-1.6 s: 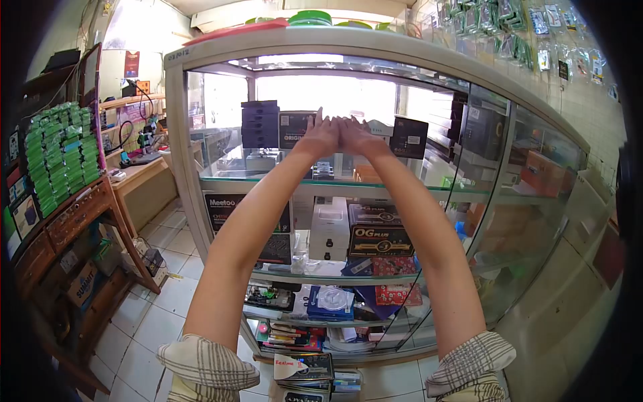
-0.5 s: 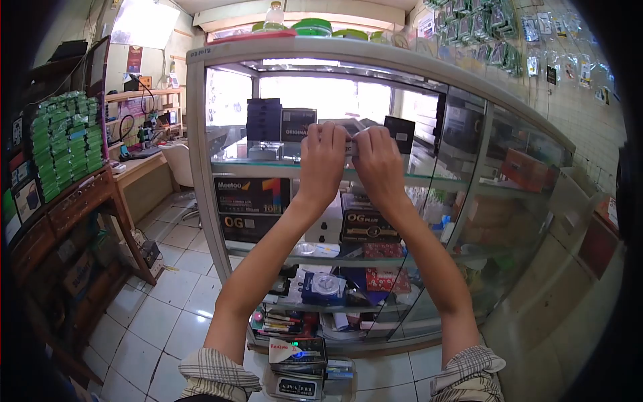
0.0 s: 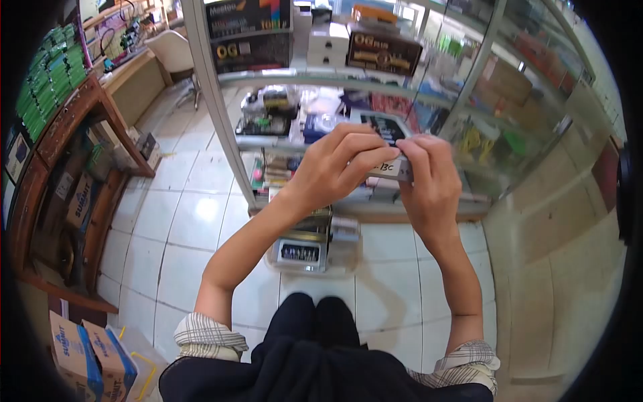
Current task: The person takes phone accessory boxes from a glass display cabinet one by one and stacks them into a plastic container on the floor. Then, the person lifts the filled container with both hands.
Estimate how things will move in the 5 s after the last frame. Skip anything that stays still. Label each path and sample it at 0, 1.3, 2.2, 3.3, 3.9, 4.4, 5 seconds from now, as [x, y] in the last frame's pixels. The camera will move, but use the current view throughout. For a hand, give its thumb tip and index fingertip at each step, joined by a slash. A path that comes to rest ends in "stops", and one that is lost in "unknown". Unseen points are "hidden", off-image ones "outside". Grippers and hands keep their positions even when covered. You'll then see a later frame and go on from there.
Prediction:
grey screen protector box: [382, 141] [343, 250] [344, 242] [344, 242] [344, 242] [344, 242] hidden
grey screen protector box: hidden hidden hidden outside outside [377, 146] [345, 249]
left hand: [373, 162]/[392, 149] [332, 257]/[335, 249] [362, 124]/[363, 104] outside outside [351, 157]/[377, 126] [342, 257]/[345, 242]
right hand: [406, 162]/[407, 143] [347, 258]/[347, 251] [379, 128]/[386, 106] outside outside [394, 160]/[396, 128] [355, 256]/[356, 243]

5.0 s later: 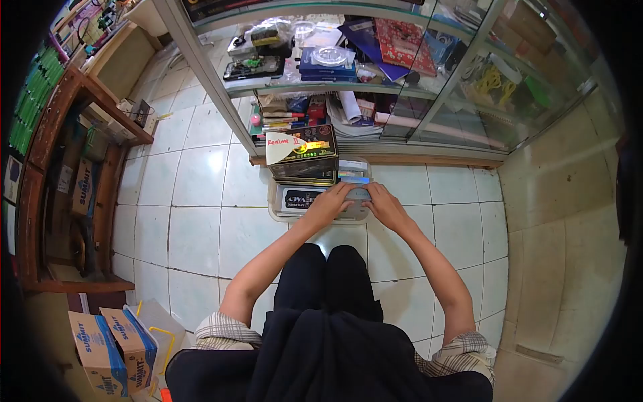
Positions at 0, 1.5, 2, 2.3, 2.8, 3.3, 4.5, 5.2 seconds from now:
grey and black Privacy box: hidden hidden hidden hidden outside outside [307, 84] [304, 200]
right hand: [366, 203]/[366, 188] [352, 211]/[354, 185] unknown

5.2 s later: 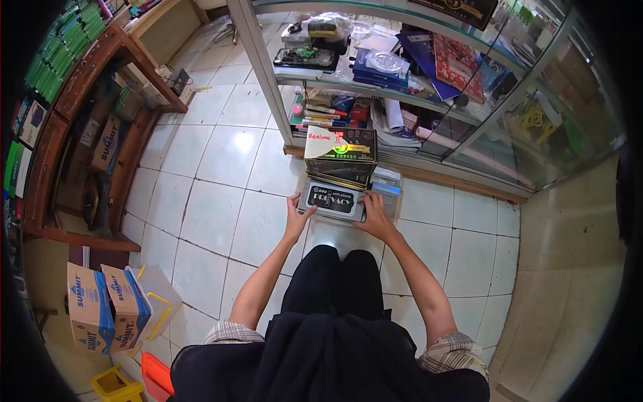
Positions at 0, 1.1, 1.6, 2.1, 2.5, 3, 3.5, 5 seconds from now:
white box with green icons: hidden hidden hidden hidden hidden hidden [363, 117] [333, 194]

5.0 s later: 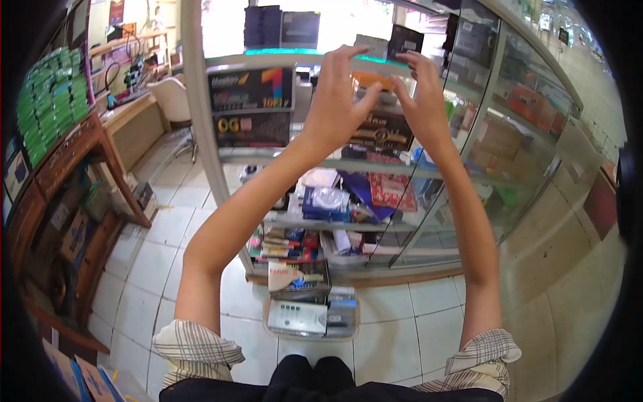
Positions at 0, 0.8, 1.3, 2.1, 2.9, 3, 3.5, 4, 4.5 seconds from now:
pale grey ESD box: [372, 42] [366, 40] [371, 37] [369, 241] [341, 299] [340, 298] [340, 302] stops
left hand: [378, 87]/[363, 51] [365, 43]/[355, 35] [361, 21]/[352, 28] [356, 277]/[338, 240] [336, 323]/[336, 309] [335, 321]/[334, 308] [330, 318]/[329, 311] [398, 144]/[398, 124] [373, 33]/[362, 25]
right hand: [394, 76]/[402, 56] [362, 48]/[378, 38] [379, 30]/[386, 36] [382, 247]/[396, 227] [345, 305]/[354, 294] [345, 306]/[354, 294] [345, 308]/[358, 297] [400, 149]/[407, 124] [371, 37]/[380, 27]

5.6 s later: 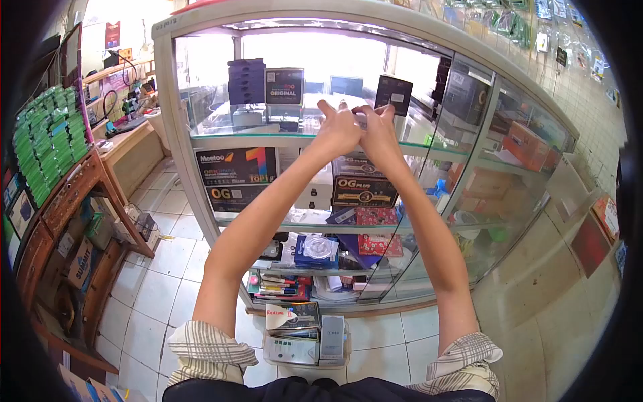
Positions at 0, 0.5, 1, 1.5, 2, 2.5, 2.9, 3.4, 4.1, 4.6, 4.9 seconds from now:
dark grey and white ESD box: [359, 117] [367, 188] [327, 321] [336, 334] [332, 334] stops
blue battery box: [246, 62] [246, 62] [246, 62] [246, 62] [246, 62] [246, 62] [246, 62] [246, 62] [246, 64] [248, 65] [255, 113]
left hand: [352, 128]/[341, 117] [345, 189]/[329, 157] [316, 329]/[306, 306] [330, 348]/[325, 330] [329, 350]/[326, 334] [328, 350]/[328, 339] [290, 250]/[288, 227] [243, 70]/[230, 65] [241, 71]/[227, 61] [239, 63]/[227, 62] [223, 132]/[219, 123]
right hand: [360, 133]/[361, 110] [386, 205]/[384, 185] [355, 341]/[360, 324] [338, 343]/[345, 333] [334, 344]/[345, 332] [338, 335]/[350, 320] [307, 254]/[320, 221] [250, 76]/[261, 53] [248, 71]/[259, 56] [256, 65]/[267, 58] [278, 131]/[289, 127]

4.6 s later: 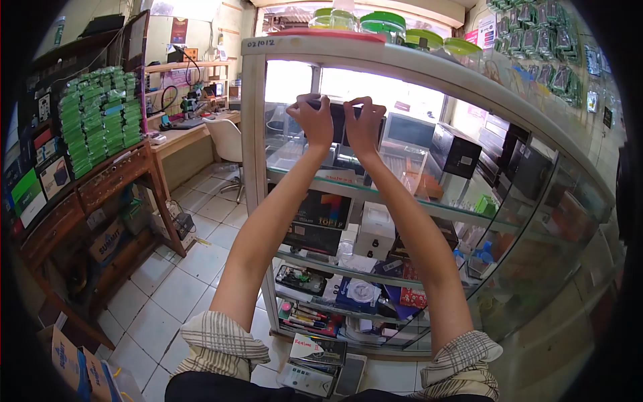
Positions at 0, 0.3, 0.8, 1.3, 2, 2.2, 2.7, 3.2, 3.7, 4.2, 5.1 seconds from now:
blue battery box: [334, 104] [352, 167] [310, 380] [306, 375] [304, 378] [307, 380] [307, 380] [307, 380] [307, 380] [307, 380] hidden
blue battery box: [329, 107] [329, 107] [329, 107] [329, 107] [329, 107] [329, 107] [329, 107] [325, 106] [325, 107] [345, 149] [304, 379]
left hand: [325, 99]/[311, 95] [318, 182]/[312, 169] [295, 381]/[286, 364] [292, 375]/[279, 372] [295, 374]/[277, 368] [315, 345]/[292, 328] [336, 127]/[305, 110] [325, 116]/[300, 99] [322, 101]/[304, 97] [325, 153]/[318, 148] [289, 375]/[281, 370]
right hand: [344, 107]/[355, 101] [372, 192]/[381, 188] [325, 390]/[333, 381] [307, 392]/[314, 376] [309, 395]/[312, 378] [335, 367]/[341, 351] [337, 132]/[359, 106] [332, 115]/[342, 99] [332, 119]/[332, 100] [376, 173]/[375, 155] [318, 391]/[331, 378]

